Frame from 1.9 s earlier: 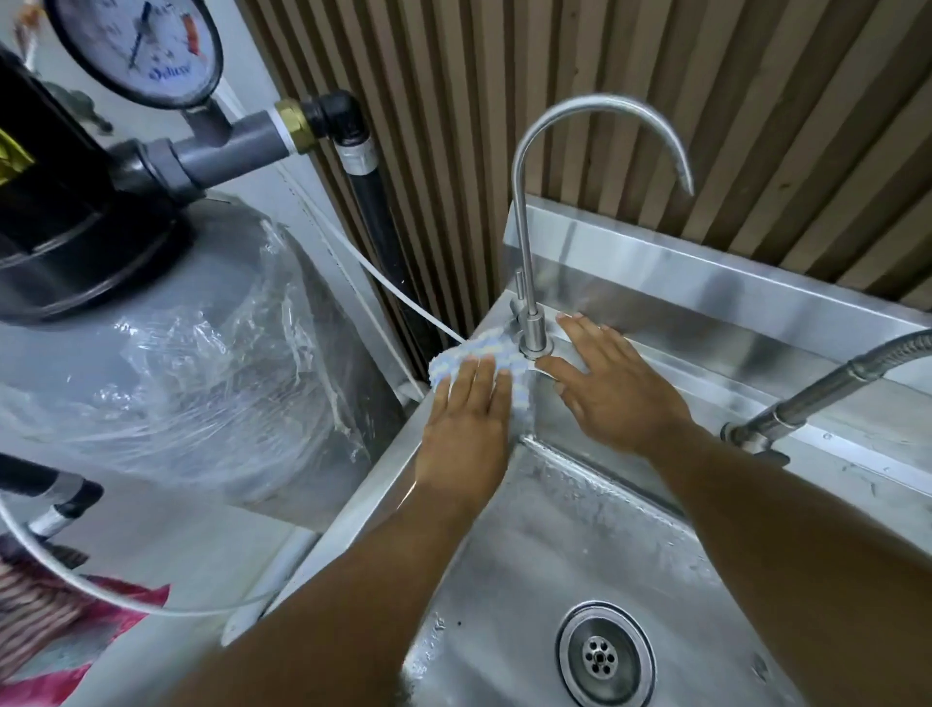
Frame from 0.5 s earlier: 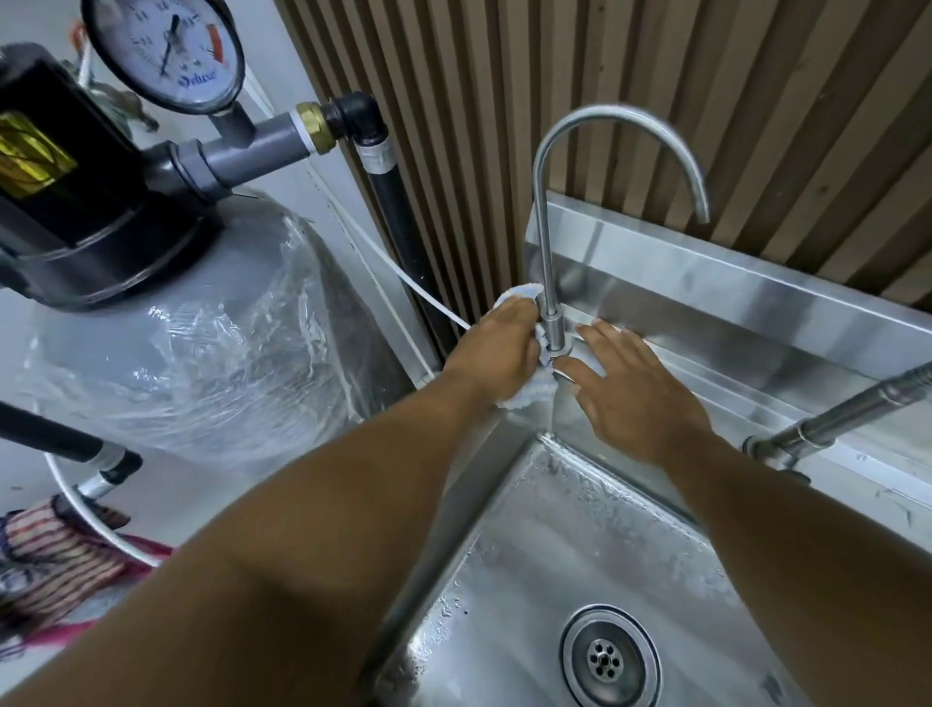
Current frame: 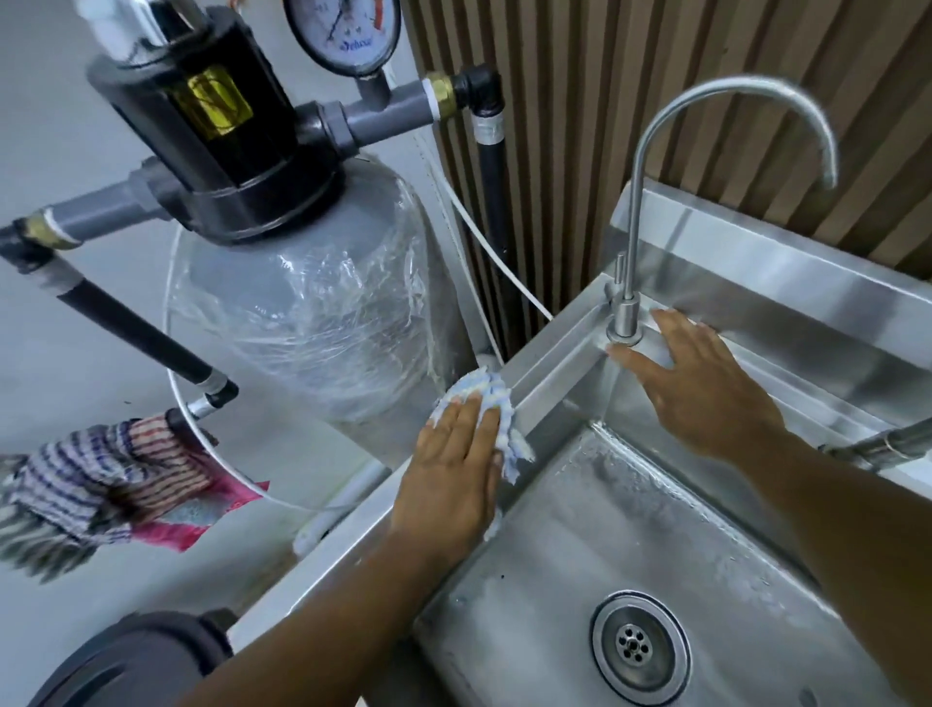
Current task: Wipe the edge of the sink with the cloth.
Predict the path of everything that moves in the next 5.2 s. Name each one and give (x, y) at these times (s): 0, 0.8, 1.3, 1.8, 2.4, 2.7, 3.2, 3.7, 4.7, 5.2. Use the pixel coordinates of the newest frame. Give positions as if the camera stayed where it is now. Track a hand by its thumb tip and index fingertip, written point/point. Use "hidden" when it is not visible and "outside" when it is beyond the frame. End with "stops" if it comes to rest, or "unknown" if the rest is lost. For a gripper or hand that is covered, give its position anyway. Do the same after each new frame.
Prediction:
light blue striped cloth: (484, 408) (452, 452) (377, 516) (446, 456) (479, 404) (404, 524) (383, 553) (371, 554) (344, 684) (349, 693)
left hand: (494, 455)/(490, 409) (452, 524)/(460, 452) (392, 594)/(389, 520) (465, 539)/(460, 450) (506, 484)/(508, 408) (385, 600)/(411, 533) (357, 602)/(386, 547) (372, 592)/(375, 518) outside/(320, 629) outside/(317, 647)
right hand: (658, 377)/(621, 340) (559, 481)/(526, 417) (532, 477)/(521, 415) (518, 482)/(518, 443) (519, 487)/(514, 420) (514, 486)/(523, 443) (450, 589)/(444, 497) (428, 590)/(439, 501) (383, 633)/(383, 541) (388, 633)/(385, 538)

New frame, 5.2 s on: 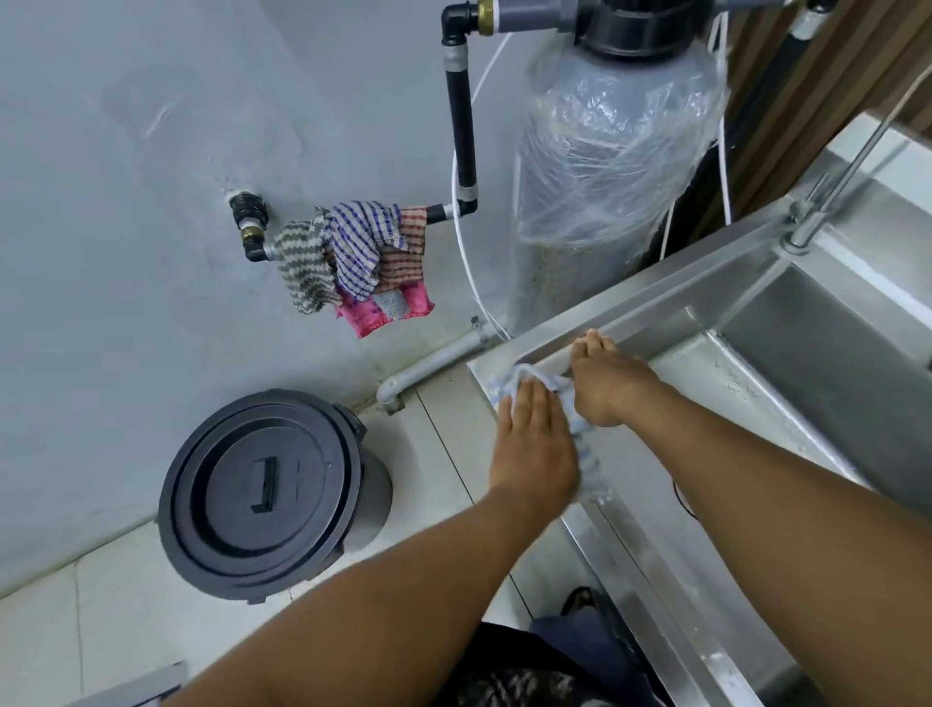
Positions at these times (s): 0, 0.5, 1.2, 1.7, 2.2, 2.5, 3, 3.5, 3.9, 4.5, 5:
light blue striped cloth: (565, 411) (528, 360) (515, 345) (516, 342) (537, 370) (558, 420) (527, 375) (540, 350) (552, 425) (546, 410) (541, 363)
left hand: (569, 442)/(544, 380) (526, 380)/(513, 332) (535, 389)/(517, 335) (526, 379)/(519, 321) (543, 408)/(537, 363) (588, 473)/(573, 412) (560, 418)/(533, 366) (544, 402)/(542, 341) (540, 454)/(549, 425) (545, 441)/(551, 401) (532, 389)/(547, 352)
right hand: (586, 390)/(584, 336) (602, 392)/(583, 338) (605, 396)/(582, 338) (604, 400)/(582, 337) (595, 401)/(582, 339) (597, 402)/(583, 339) (596, 401)/(584, 341) (586, 404)/(586, 338) (595, 401)/(586, 339) (566, 457)/(571, 420) (527, 431)/(550, 381)

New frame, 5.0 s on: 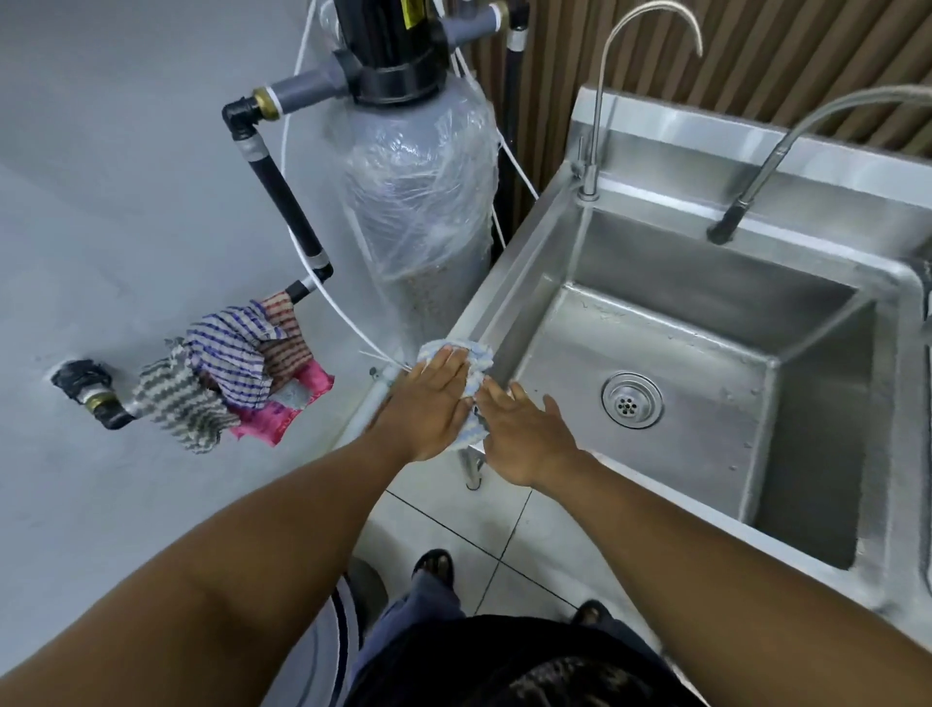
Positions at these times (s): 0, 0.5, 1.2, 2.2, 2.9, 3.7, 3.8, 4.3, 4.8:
light blue striped cloth: (463, 373) (483, 328) (546, 432) (584, 466) (665, 505) (608, 476) (589, 462) (591, 463) (617, 479)
left hand: (468, 398)/(462, 362) (474, 375)/(489, 332) (536, 485)/(548, 456) (487, 391)/(496, 351) (505, 406)/(499, 356) (557, 434)/(572, 396) (550, 425)/(570, 396) (546, 425)/(567, 396) (574, 438)/(579, 401)
right hand: (483, 435)/(478, 384) (458, 382)/(481, 356) (558, 486)/(563, 500) (560, 475)/(584, 469) (627, 481)/(679, 501) (571, 480)/(598, 475) (554, 472)/(575, 469) (554, 461)/(590, 464) (583, 462)/(643, 481)

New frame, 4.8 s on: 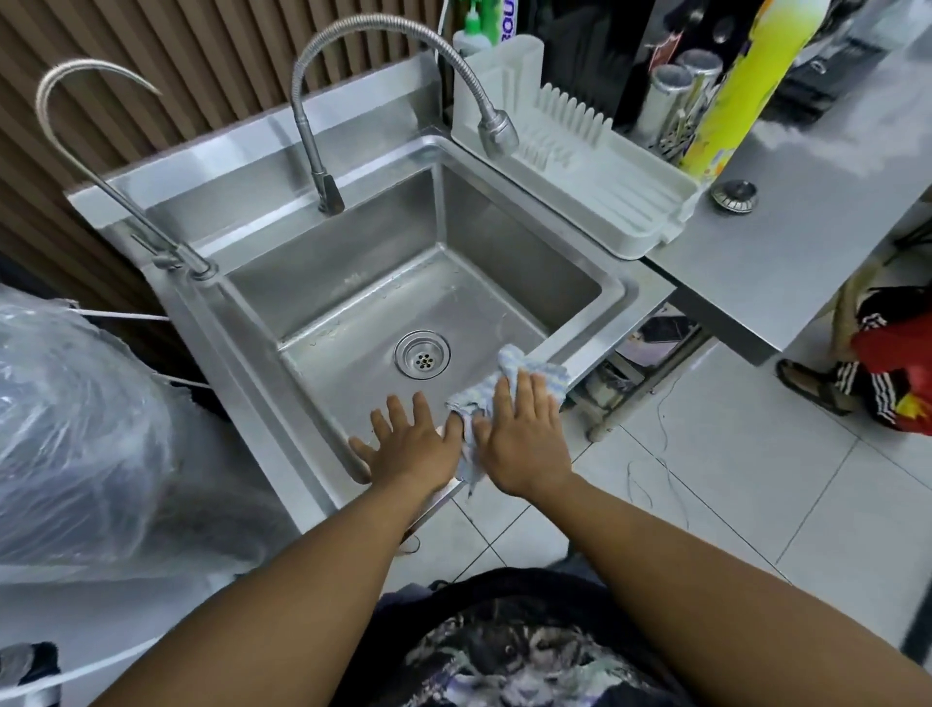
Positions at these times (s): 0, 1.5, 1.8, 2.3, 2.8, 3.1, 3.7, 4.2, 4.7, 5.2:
light blue striped cloth: (502, 394) (618, 300) (616, 298) (594, 324) (594, 329) (621, 297) (603, 309) (601, 303) stops
left hand: (453, 412)/(416, 392) (543, 317)/(512, 318) (545, 319)/(514, 322) (552, 318)/(543, 326) (526, 331)/(511, 322) (546, 326)/(513, 325) stops
right hand: (482, 413)/(508, 376) (591, 299)/(621, 282) (581, 307)/(614, 287) (574, 339)/(576, 316) (560, 345)/(588, 324) (603, 301)/(631, 285) (573, 327)/(589, 305) (570, 321)/(586, 301) (572, 325)/(578, 303) (593, 317)/(595, 294)

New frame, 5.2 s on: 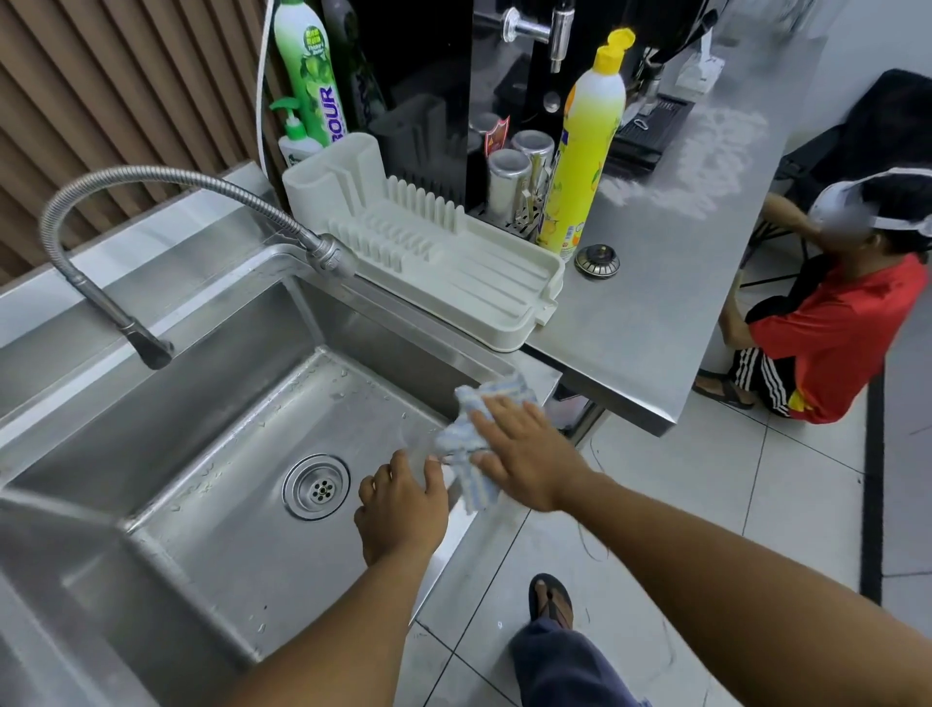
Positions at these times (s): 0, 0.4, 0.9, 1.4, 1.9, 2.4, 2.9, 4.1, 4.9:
light blue striped cloth: (481, 423) (477, 431) (505, 414) (485, 384) (480, 379) (477, 381) (465, 372) (420, 337) (405, 330)
flexible metal faucet with spray head: (134, 173) (134, 173) (134, 173) (134, 173) (134, 173) (123, 183) (74, 219) (47, 239) outside
left hand: (428, 458)/(402, 452) (424, 463)/(401, 453) (429, 465)/(408, 453) (446, 450)/(439, 444) (358, 304)/(304, 300) (347, 258)/(320, 269) (295, 339)/(266, 345) (228, 354)/(251, 395) (107, 398)/(195, 364)
right hand: (477, 444)/(480, 402) (457, 469)/(462, 423) (495, 443)/(503, 398) (494, 399)/(473, 383) (483, 407)/(464, 368) (481, 410)/(486, 398) (465, 401)/(469, 375) (412, 381)/(419, 333) (406, 389)/(420, 353)

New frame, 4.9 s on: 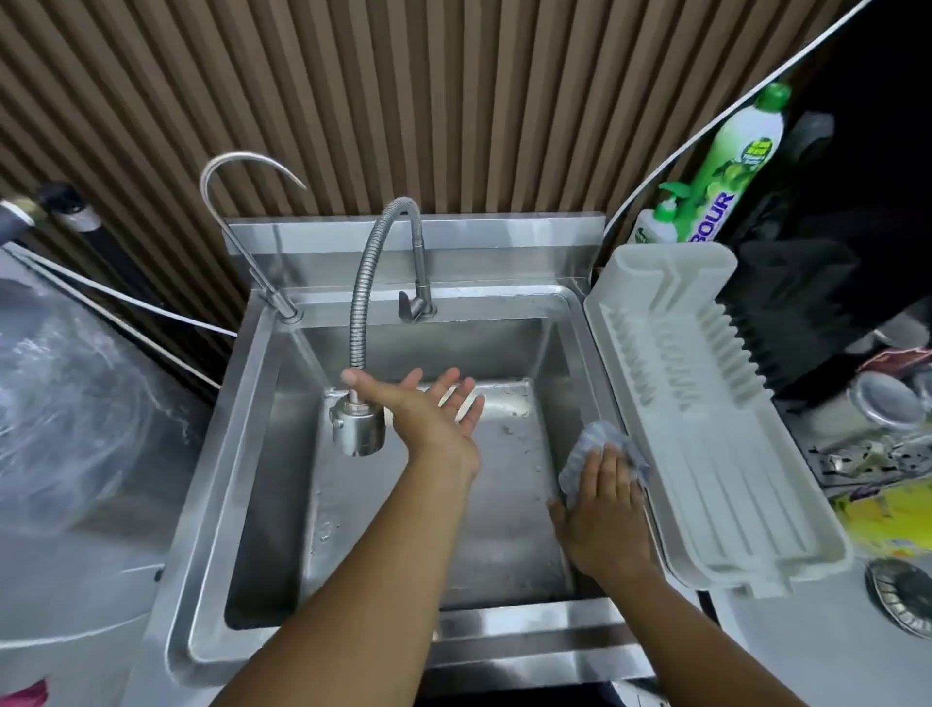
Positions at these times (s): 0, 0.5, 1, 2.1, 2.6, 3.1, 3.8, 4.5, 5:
light blue striped cloth: (600, 455) (596, 425) (586, 390) (577, 375) (588, 410) (564, 332) (570, 340) (573, 333) (584, 380)
flexible metal faucet with spray head: (390, 213) (379, 216) (371, 219) (362, 233) (359, 226) stops
left hand: (357, 367)/(427, 366) (429, 238)/(380, 234) (420, 219)/(414, 225) (424, 233)/(413, 240) (426, 240)/(416, 241) (425, 245)/(414, 243) stops
right hand: (553, 507)/(595, 482) (543, 500)/(588, 446) (539, 448)/(584, 397) (573, 436)/(585, 386) (577, 481)/(593, 421) (552, 373)/(572, 328) (556, 383)/(577, 337) (549, 383)/(576, 329) (542, 443)/(585, 390)

